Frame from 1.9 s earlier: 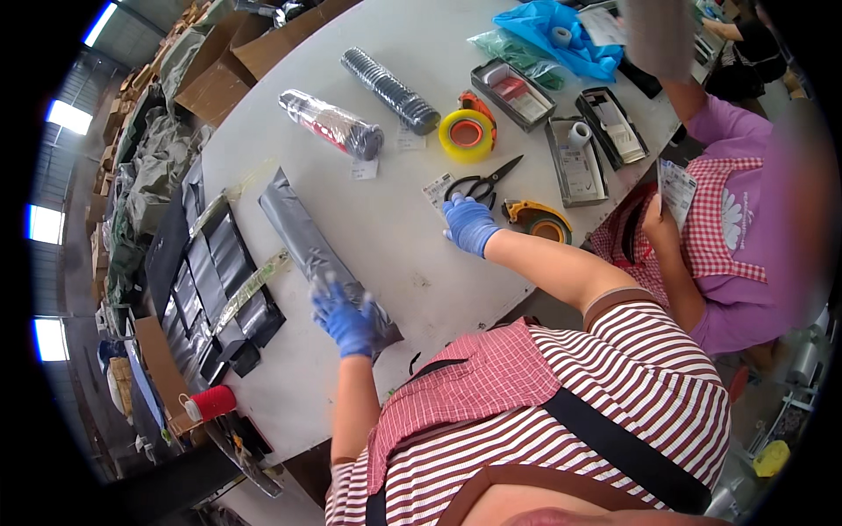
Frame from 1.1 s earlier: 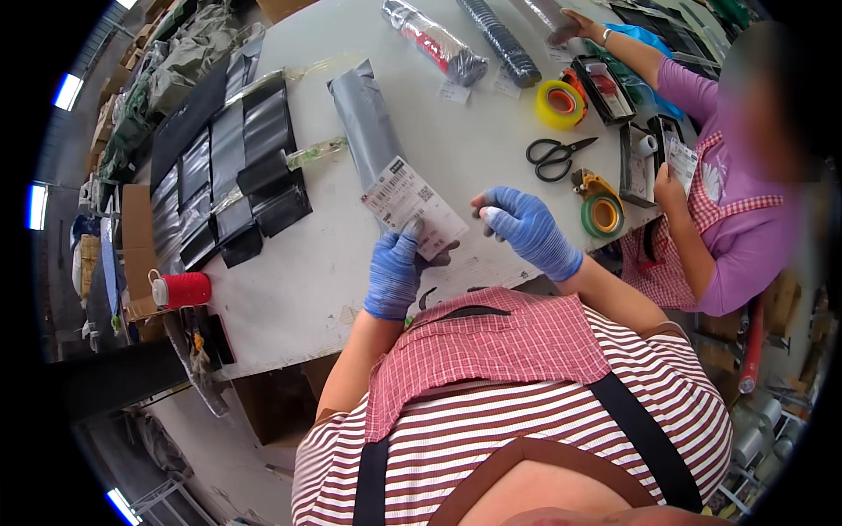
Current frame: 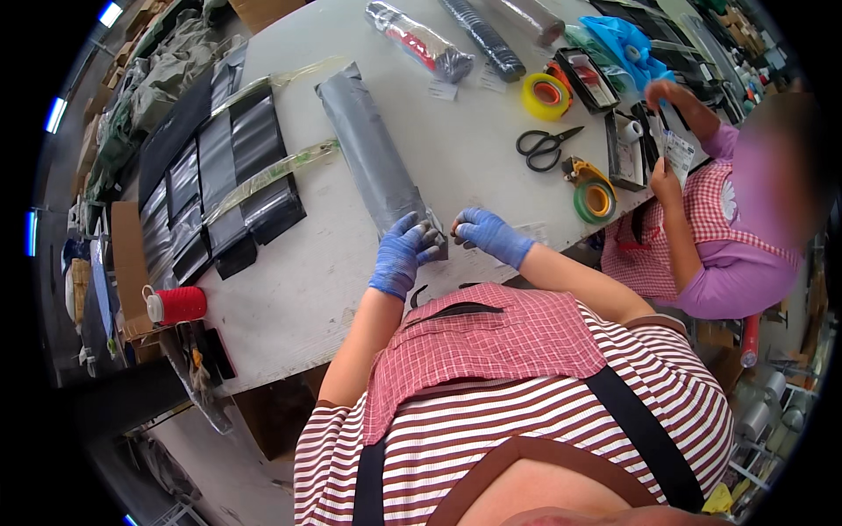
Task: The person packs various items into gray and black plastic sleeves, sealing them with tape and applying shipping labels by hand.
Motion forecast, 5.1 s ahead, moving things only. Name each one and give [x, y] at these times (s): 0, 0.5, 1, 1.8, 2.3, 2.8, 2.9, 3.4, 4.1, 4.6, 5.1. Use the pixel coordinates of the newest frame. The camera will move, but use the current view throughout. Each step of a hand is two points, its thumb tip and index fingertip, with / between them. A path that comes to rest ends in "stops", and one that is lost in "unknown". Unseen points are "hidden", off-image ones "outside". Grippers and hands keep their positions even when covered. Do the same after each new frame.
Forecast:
white shipping label: [435, 225] [543, 222] [554, 196] [552, 213] [552, 188] [532, 186] [530, 186] [520, 202] [361, 128] [362, 142] [362, 147]
left hand: [420, 223]/[420, 214] [459, 221]/[463, 209] [516, 200]/[511, 189] [511, 204]/[507, 194] [514, 220]/[513, 208] [500, 213]/[501, 204] [498, 212]/[500, 205] [492, 201]/[496, 203] [338, 153]/[344, 155] [345, 182]/[351, 174] [359, 168]/[351, 137]
right hand: [457, 227]/[454, 231] [540, 226]/[542, 207] [534, 210]/[530, 204] [558, 202]/[547, 207] [528, 210]/[519, 212] [517, 207]/[509, 207] [515, 209]/[507, 208] [512, 212]/[508, 212] [562, 191]/[555, 194] [390, 141]/[386, 129] [393, 153]/[405, 130]

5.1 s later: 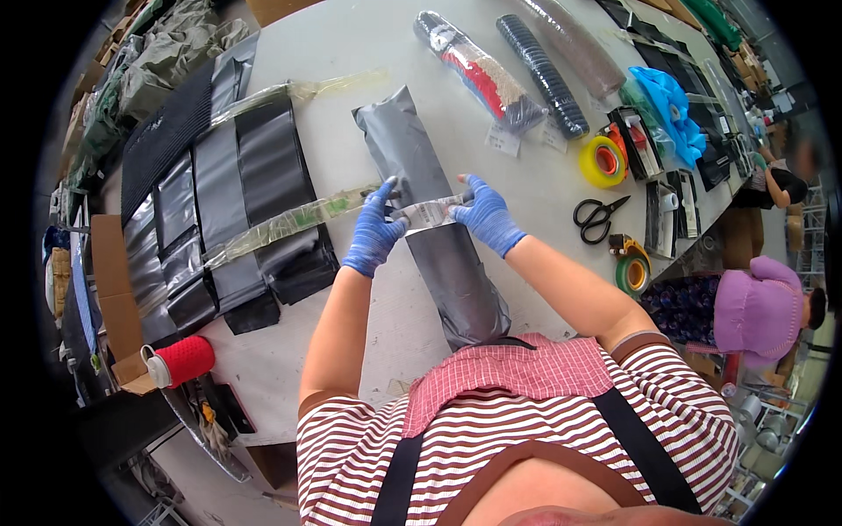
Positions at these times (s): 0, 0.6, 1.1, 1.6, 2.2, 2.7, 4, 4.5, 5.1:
gray wrapped package: [432, 218] [432, 218] [432, 218] [432, 218] [432, 218] [432, 218] [379, 251] [373, 256] [377, 250]
white shipping label: [429, 213] [434, 217] [448, 208] [450, 220] [450, 220] [450, 220] hidden hidden [389, 227]
orange dispenser with green tape: [630, 264] [630, 264] [630, 264] [616, 257] [605, 297] [560, 337] [497, 303] [532, 312] [457, 330]
left hand: [407, 223]/[397, 180] [440, 277]/[444, 257] [455, 215]/[438, 185] [420, 190]/[380, 157] [543, 264]/[539, 282] [523, 336]/[538, 329] [411, 327]/[360, 319] [384, 334]/[350, 310] [427, 330]/[391, 297]
right hand: [449, 209]/[462, 179] [477, 225]/[464, 209] [601, 240]/[597, 223] [625, 256]/[630, 234] [607, 298]/[616, 262] [567, 350]/[569, 301] [514, 313]/[501, 277] [545, 322]/[534, 281] [477, 325]/[472, 315]

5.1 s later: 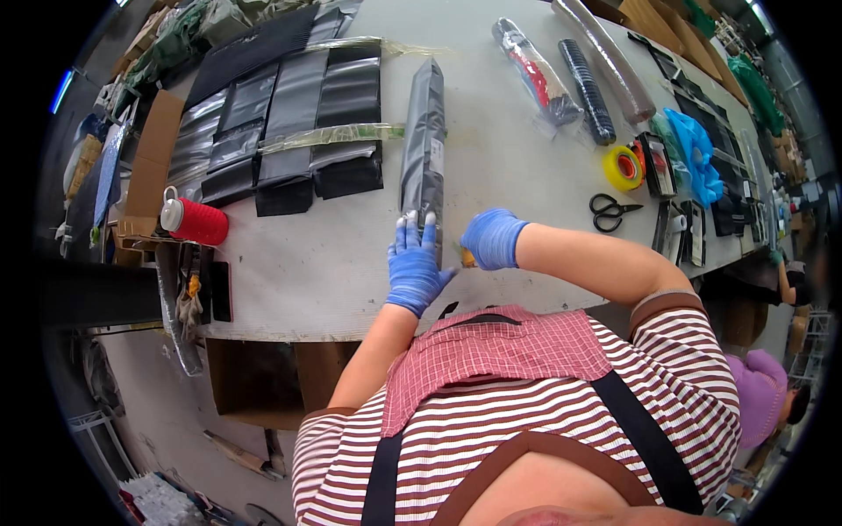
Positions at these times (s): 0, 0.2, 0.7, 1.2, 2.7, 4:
gray wrapped package: [424, 164] [414, 169] [403, 170] [421, 167] hidden hidden
white shipping label: [437, 155] [420, 157] [404, 154] [414, 149] hidden hidden
orange dispenser with green tape: [470, 255] [457, 246] [511, 245] [553, 215] stops
white shipping label: [545, 128] [545, 128] [545, 128] [545, 128] [545, 144] [583, 204]
left hand: [441, 255]/[420, 211] [422, 266]/[394, 218] [374, 248]/[364, 222] [440, 222]/[418, 196] [535, 179]/[538, 160] [334, 139]/[330, 131]
right hand: [489, 257]/[485, 251] [470, 246]/[467, 238] [497, 243]/[500, 235] [487, 249]/[484, 245] [566, 97]/[567, 93] [514, 91]/[550, 86]

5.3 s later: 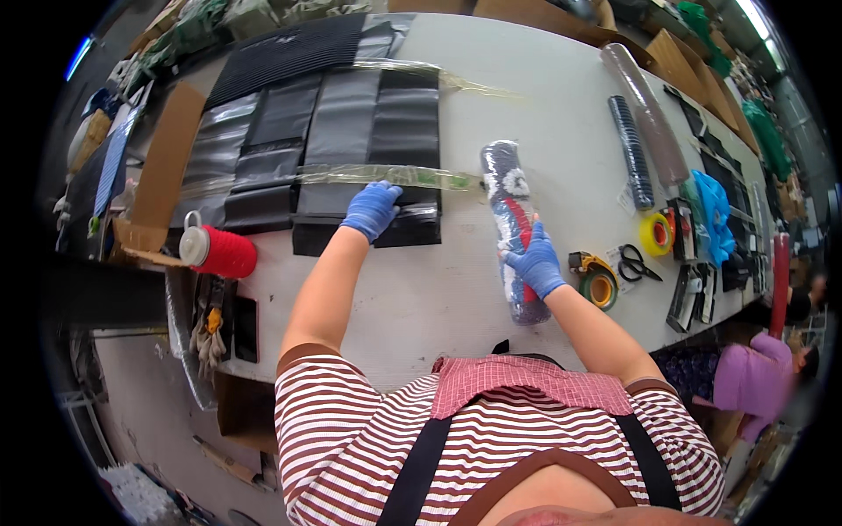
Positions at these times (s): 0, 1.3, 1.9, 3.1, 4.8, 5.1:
rolled gray, red and white mat: [514, 230] [565, 282] [607, 315] [567, 345] [525, 304] [518, 306]
black plastic sleeve: [405, 151] hidden [541, 218] [528, 200] [504, 164] [499, 170]
left hand: [395, 207]/[398, 191] outside [497, 274]/[501, 265] [504, 264]/[504, 265] [493, 242]/[487, 238] [487, 249]/[482, 249]
right hand: [502, 253]/[540, 213] [535, 292]/[562, 254] [584, 343]/[614, 296] [555, 374]/[574, 330] [539, 254]/[551, 237] [529, 252]/[527, 251]

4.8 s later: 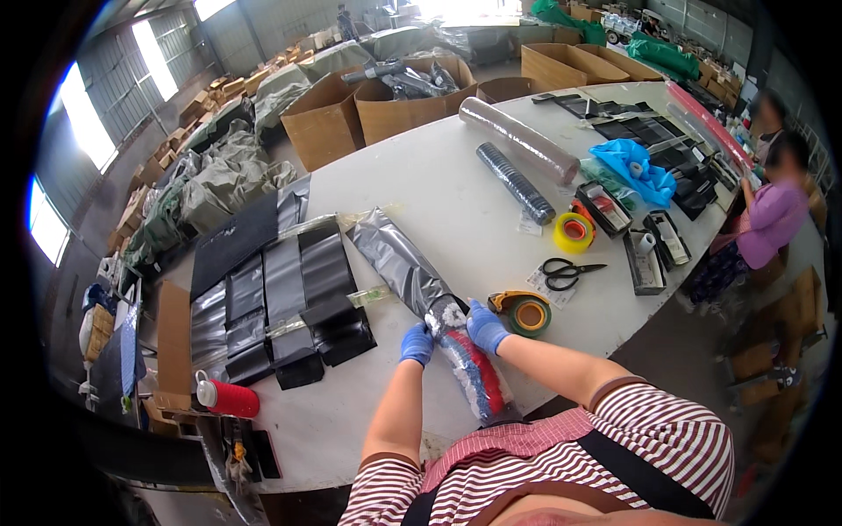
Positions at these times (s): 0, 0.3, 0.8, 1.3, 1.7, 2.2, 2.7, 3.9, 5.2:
rolled gray, red and white mat: [471, 363] [464, 367] [475, 368] [469, 375] [466, 368] [489, 373] [507, 398] [496, 387] [480, 375]
black plastic sleeve: [401, 266] [399, 272] [453, 291] [440, 296] [445, 295] [453, 306] [465, 331] [429, 290] [424, 299]
left hand: [429, 328]/[427, 327] [426, 336]/[425, 338] [452, 391]/[445, 381] [452, 372]/[446, 360] [458, 381]/[457, 372] [475, 389]/[475, 387] [495, 419]/[503, 416] [406, 270]/[409, 260] [436, 326]/[448, 323]
right hand: [465, 317]/[470, 298] [458, 321]/[459, 320] [501, 381]/[499, 378] [494, 373]/[492, 370] [492, 370]/[489, 365] [508, 372]/[508, 370] [531, 404]/[526, 401] [492, 369]/[490, 337] [453, 326]/[449, 324]

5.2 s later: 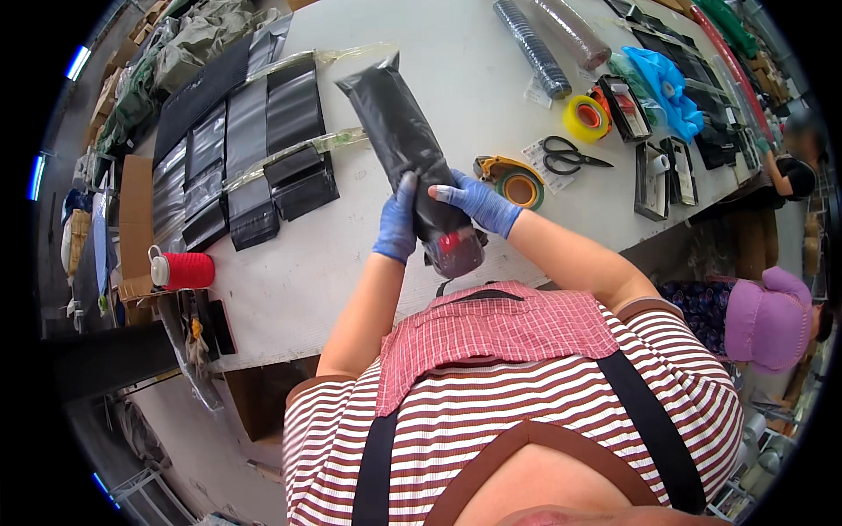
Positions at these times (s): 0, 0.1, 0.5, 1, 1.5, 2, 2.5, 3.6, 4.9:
rolled gray, red and white mat: [454, 250] [456, 242] [468, 271] [456, 245] [462, 215] [459, 213] hidden hidden hidden
black plastic sleeve: [405, 147] [412, 154] [421, 201] [407, 175] [422, 150] [410, 154] [407, 158] [397, 166] [409, 164]
left hand: [414, 183]/[429, 181] [410, 181]/[436, 185] [440, 243]/[444, 242] [430, 245]/[421, 231] [451, 228]/[448, 224] [448, 233]/[445, 237] [447, 248]/[449, 257] [433, 225]/[435, 220] [432, 188]/[432, 169]
right hand: [435, 186]/[429, 182] [436, 189]/[428, 193] [474, 252]/[458, 249] [468, 256]/[470, 221] [485, 230]/[487, 221] [462, 234]/[466, 242] [440, 221]/[439, 226] [453, 213]/[452, 219] [450, 210]/[449, 215]

